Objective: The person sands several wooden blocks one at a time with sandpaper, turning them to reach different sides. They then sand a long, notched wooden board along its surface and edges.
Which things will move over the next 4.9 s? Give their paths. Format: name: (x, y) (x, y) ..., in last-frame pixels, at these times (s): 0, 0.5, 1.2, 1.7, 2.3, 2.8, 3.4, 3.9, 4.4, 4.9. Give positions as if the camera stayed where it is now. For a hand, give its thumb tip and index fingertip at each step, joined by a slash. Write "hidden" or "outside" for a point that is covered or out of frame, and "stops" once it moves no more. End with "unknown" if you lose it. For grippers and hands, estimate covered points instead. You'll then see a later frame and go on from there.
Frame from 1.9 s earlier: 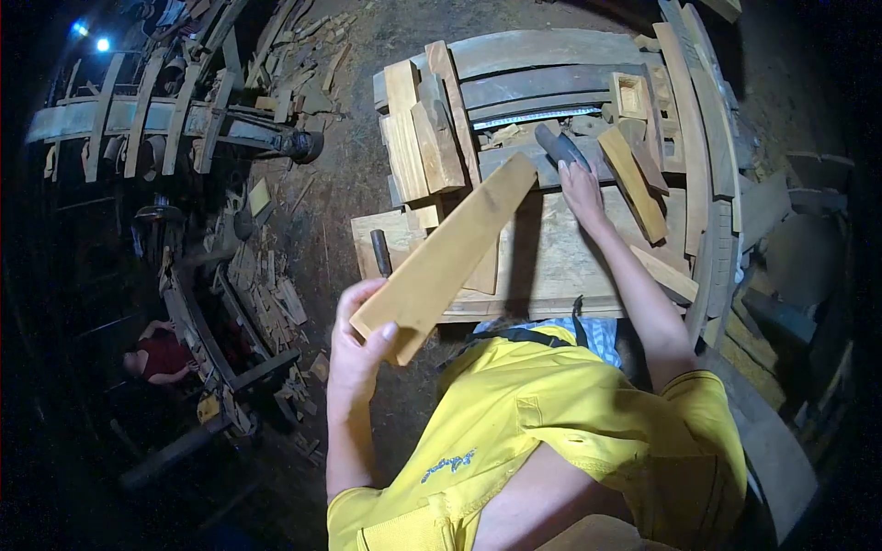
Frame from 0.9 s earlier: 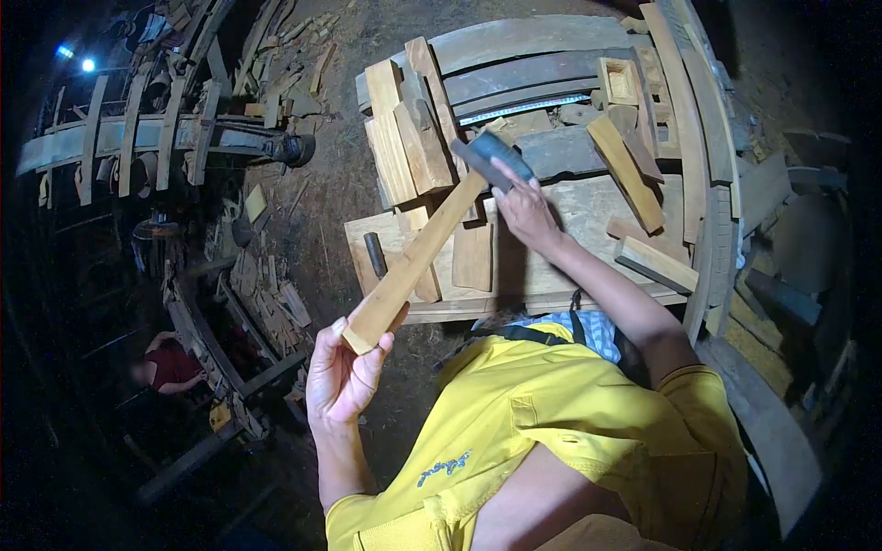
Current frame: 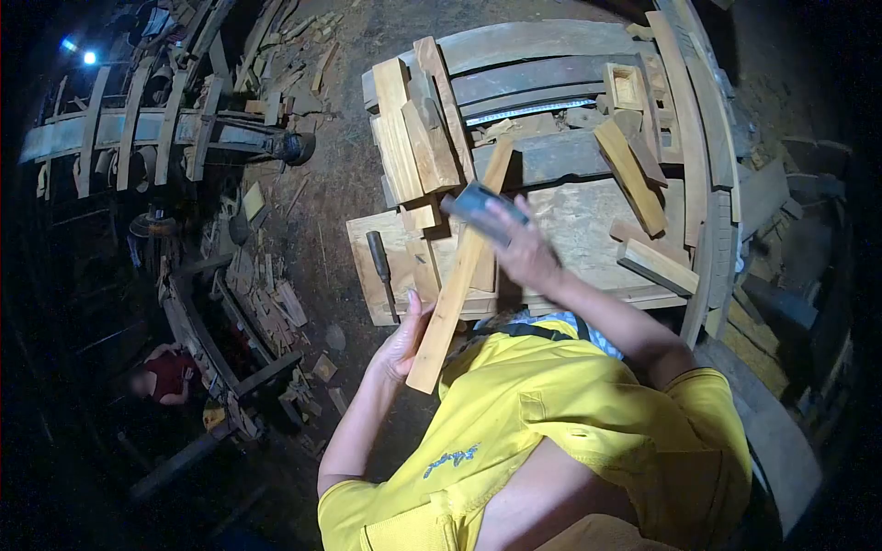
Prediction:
dark folded sandpaper: (484, 215) (460, 220) (489, 199) (574, 129) (595, 245) (646, 262) (668, 296) (665, 265) (623, 233) (535, 178)
long pale yellow wooden block: (462, 264) (461, 261) (469, 259) (432, 215) (397, 100) (402, 131) stops
flat gray-brown wooden block: (717, 120) (717, 120) (717, 120) (717, 120) (717, 120) (717, 120) (738, 125) (564, 182) (515, 183) (539, 186)
left hand: (408, 290)/(458, 306) (439, 277)/(466, 289) (423, 278)/(464, 283) (399, 275)/(422, 270) (421, 171)/(388, 156) (724, 194)/(704, 160) (720, 160)/(704, 154) (504, 216)/(492, 201) (502, 199)/(491, 176) (505, 220)/(498, 193)
right hand: (498, 242)/(490, 229) (469, 259)/(457, 238) (511, 230)/(494, 214) (578, 153)/(580, 160) (597, 273)/(598, 284) (652, 281)/(647, 287) (668, 293)/(665, 286) (677, 276)/(678, 285) (628, 262)/(629, 263) (542, 216)/(536, 197)

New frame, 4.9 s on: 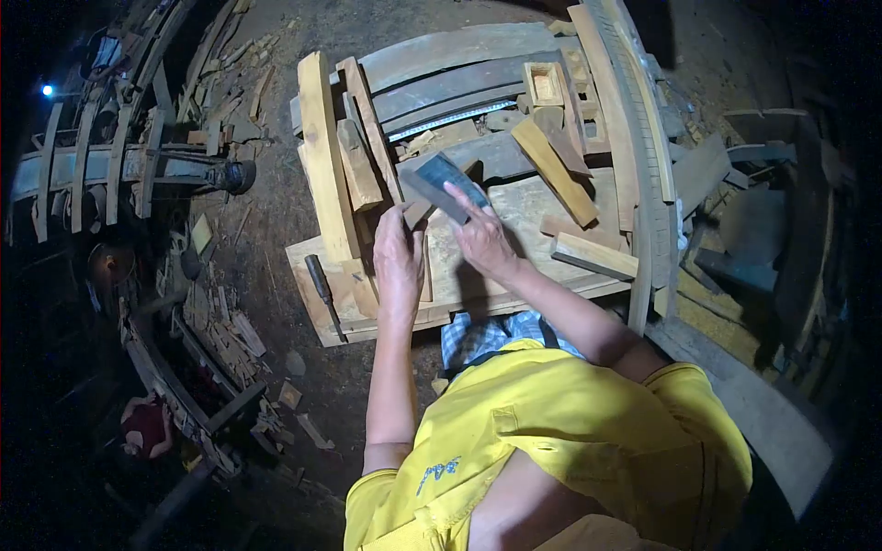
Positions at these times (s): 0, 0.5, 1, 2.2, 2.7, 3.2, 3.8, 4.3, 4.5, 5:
dark folded sandpaper: (444, 187) (423, 203) (444, 200) (443, 178) (429, 202) (466, 175) (490, 166) (495, 174) (456, 225) (491, 200)
flat gray-brown wooden block: (438, 197) (430, 179) (439, 178) (421, 190) (445, 190) (434, 223) (446, 219) (452, 225) (443, 245) (451, 263)
left hand: (418, 233)/(407, 208) (391, 213)/(397, 212) (385, 205)/(386, 204) (388, 201)/(389, 204) (429, 246)/(419, 218) (417, 246)/(392, 217) (427, 241)/(426, 234) (436, 253)/(429, 241) (435, 278)/(425, 259) (440, 305)/(423, 284)
right hand: (455, 224)/(447, 206) (439, 237)/(434, 225) (456, 232)/(458, 233) (455, 213)/(457, 214) (458, 230)/(453, 223) (479, 203)/(478, 208) (490, 192)/(496, 199) (505, 197)/(508, 201) (478, 255)/(472, 245) (504, 223)/(511, 225)

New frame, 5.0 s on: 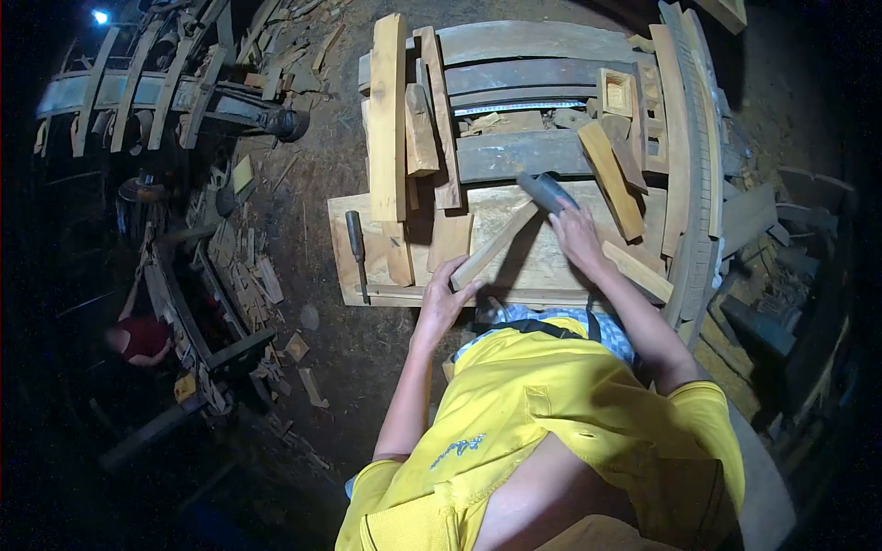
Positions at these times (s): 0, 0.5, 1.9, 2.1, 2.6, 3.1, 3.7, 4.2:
dark folded sandpaper: (547, 193) (579, 201) (645, 245) (675, 260) (680, 265) (632, 231) (519, 241) (533, 202)
flat gray-brown wooden block: (496, 245) (490, 216) (453, 115) stops
golden-orange wooden block: (611, 180) (611, 180) (611, 180) (614, 179) (601, 175) (530, 248) (510, 257) (507, 252)
left hand: (478, 284)/(465, 259) (469, 271)/(457, 252) (613, 207)/(595, 202) (634, 204)/(623, 206) (602, 186)/(610, 198) (509, 238)/(536, 252) (496, 247)/(514, 252) (491, 243)/(508, 253)
right hand: (555, 218)/(561, 222) (585, 228)/(590, 236) (648, 269)/(649, 277) (677, 284)/(673, 293) (680, 287)/(676, 297) (635, 256)/(638, 263) (528, 267)/(528, 261) (539, 221)/(539, 220)

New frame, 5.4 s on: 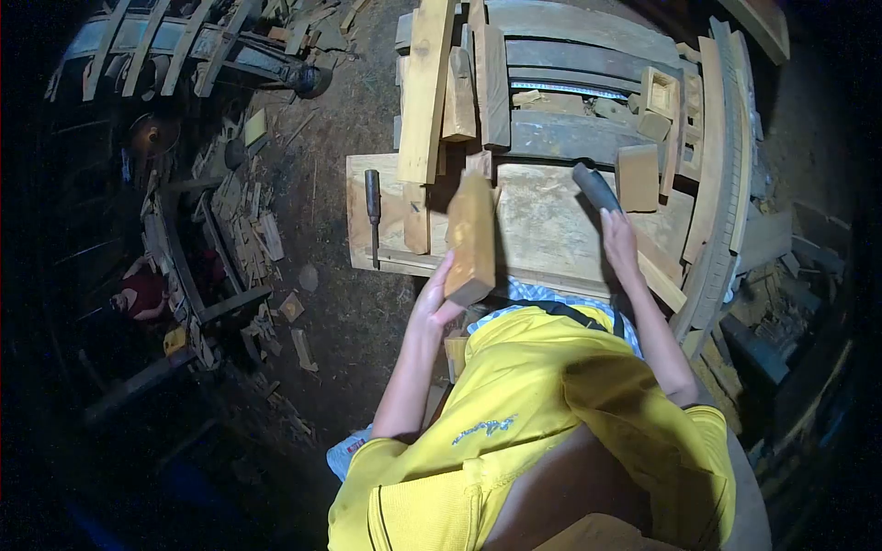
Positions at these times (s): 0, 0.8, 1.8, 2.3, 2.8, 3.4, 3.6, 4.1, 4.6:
dark folded sandpaper: (597, 190) (735, 231) (690, 214) (592, 138) (597, 134) (531, 130) (556, 119) (589, 120) (568, 147)
golden-orange wooden block: (471, 238) (461, 210) (453, 207) stops
thick pale grainy wooden block: (660, 281) (660, 281) (580, 145) (560, 143) (557, 138) (532, 139) (522, 133) (548, 152) (526, 153)
left hand: (451, 253)/(469, 250) (466, 215)/(468, 219) (568, 160)/(541, 129) (549, 163)/(543, 125) (545, 164)/(524, 136) (486, 115)/(503, 122) (479, 119)/(497, 128) (510, 177)/(513, 125) (517, 168)/(474, 133)
right hand: (605, 212)/(607, 222) (736, 256)/(727, 268) (687, 240)/(683, 243) (588, 178)/(592, 178) (592, 150)/(593, 148) (529, 162)/(525, 140) (550, 147)/(552, 143) (591, 138)/(591, 150) (565, 176)/(566, 170)

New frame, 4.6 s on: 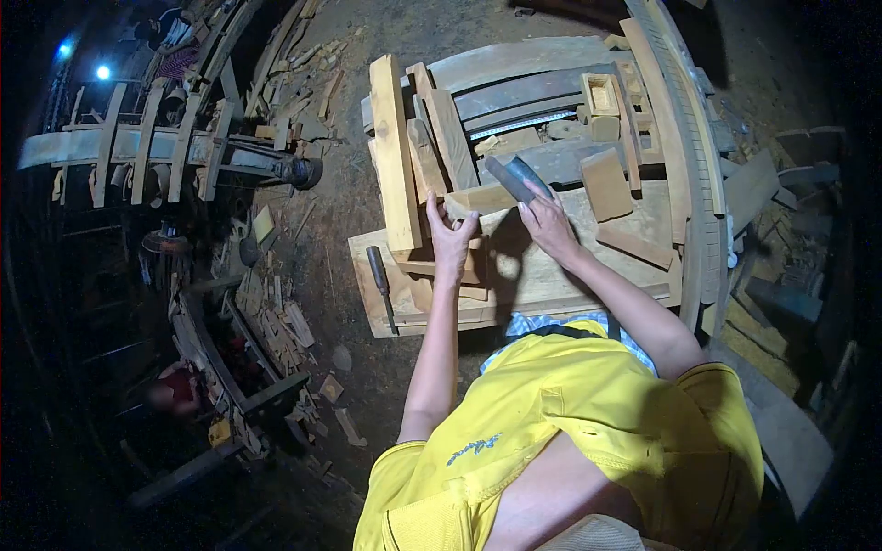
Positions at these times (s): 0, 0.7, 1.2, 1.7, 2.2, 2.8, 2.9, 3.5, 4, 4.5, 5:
dark folded sandpaper: (520, 180) (533, 183) (546, 182) (519, 167) (542, 156) (536, 183) (540, 187) (552, 175) (539, 192) (508, 175) (512, 199)
thick pale grainy wooden block: (482, 198) (498, 216) (518, 229) (504, 193) (508, 183) (500, 206) (497, 208) (517, 209) (496, 210) (494, 220) (498, 225)
left hand: (477, 214)/(437, 195) (492, 242)/(452, 208) (504, 240)/(478, 218) (502, 217)/(483, 185) (494, 225)/(476, 192) (493, 235)/(464, 201) (497, 236)/(457, 202) (509, 250)/(471, 203) (481, 236)/(499, 237) (470, 239)/(507, 239) (485, 225)/(484, 213)
right hand: (523, 207)/(525, 201) (537, 205)/(539, 206) (550, 198)/(558, 204) (528, 201)/(531, 199) (542, 169)/(547, 169) (541, 210)/(545, 207) (544, 214)/(549, 212) (554, 193)/(558, 198) (542, 222)/(546, 225) (517, 199)/(519, 193) (527, 223)/(525, 215)

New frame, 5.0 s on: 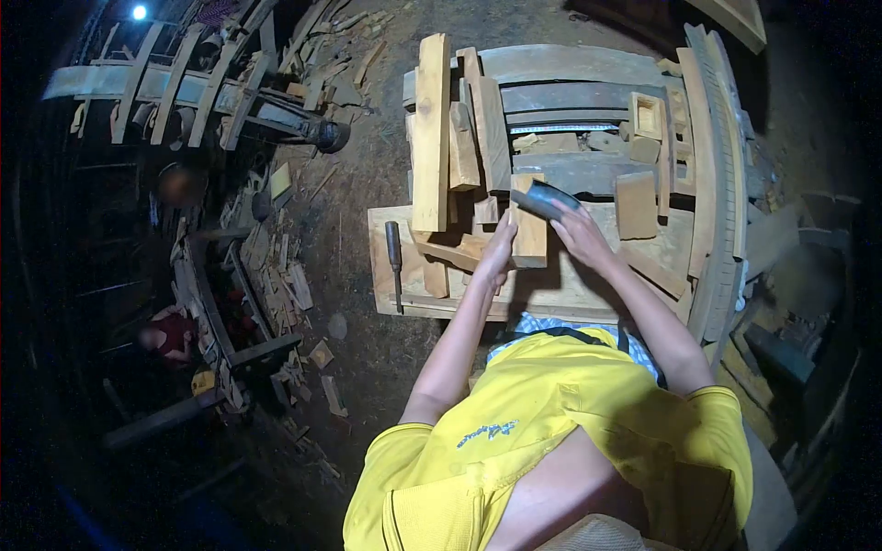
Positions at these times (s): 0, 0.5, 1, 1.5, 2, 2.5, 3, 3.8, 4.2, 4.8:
dark folded sandpaper: (546, 201) (577, 177) (579, 202) (552, 241) (566, 207) (596, 169) (551, 256) (617, 199) (614, 203) (734, 235)
thick pale grainy wooden block: (528, 225) (541, 232) (558, 223) (561, 231) (550, 241) (551, 246) (547, 232) (476, 246) (467, 245) (461, 256)
left hand: (514, 222)/(514, 209) (514, 232)/(539, 231) (537, 230)/(552, 215) (533, 230)/(558, 229) (521, 223)/(551, 219) (525, 230)/(559, 231) (526, 227)/(554, 231) (477, 256)/(452, 244) (457, 254)/(442, 251) (615, 259)/(616, 242)
right hand: (556, 228)/(555, 219) (590, 209)/(580, 194) (579, 238)/(574, 211) (556, 272)/(549, 255) (574, 240)/(563, 221) (600, 195)/(596, 176) (571, 277)/(550, 269) (625, 221)/(626, 222) (621, 226)/(624, 228) (732, 256)/(723, 268)

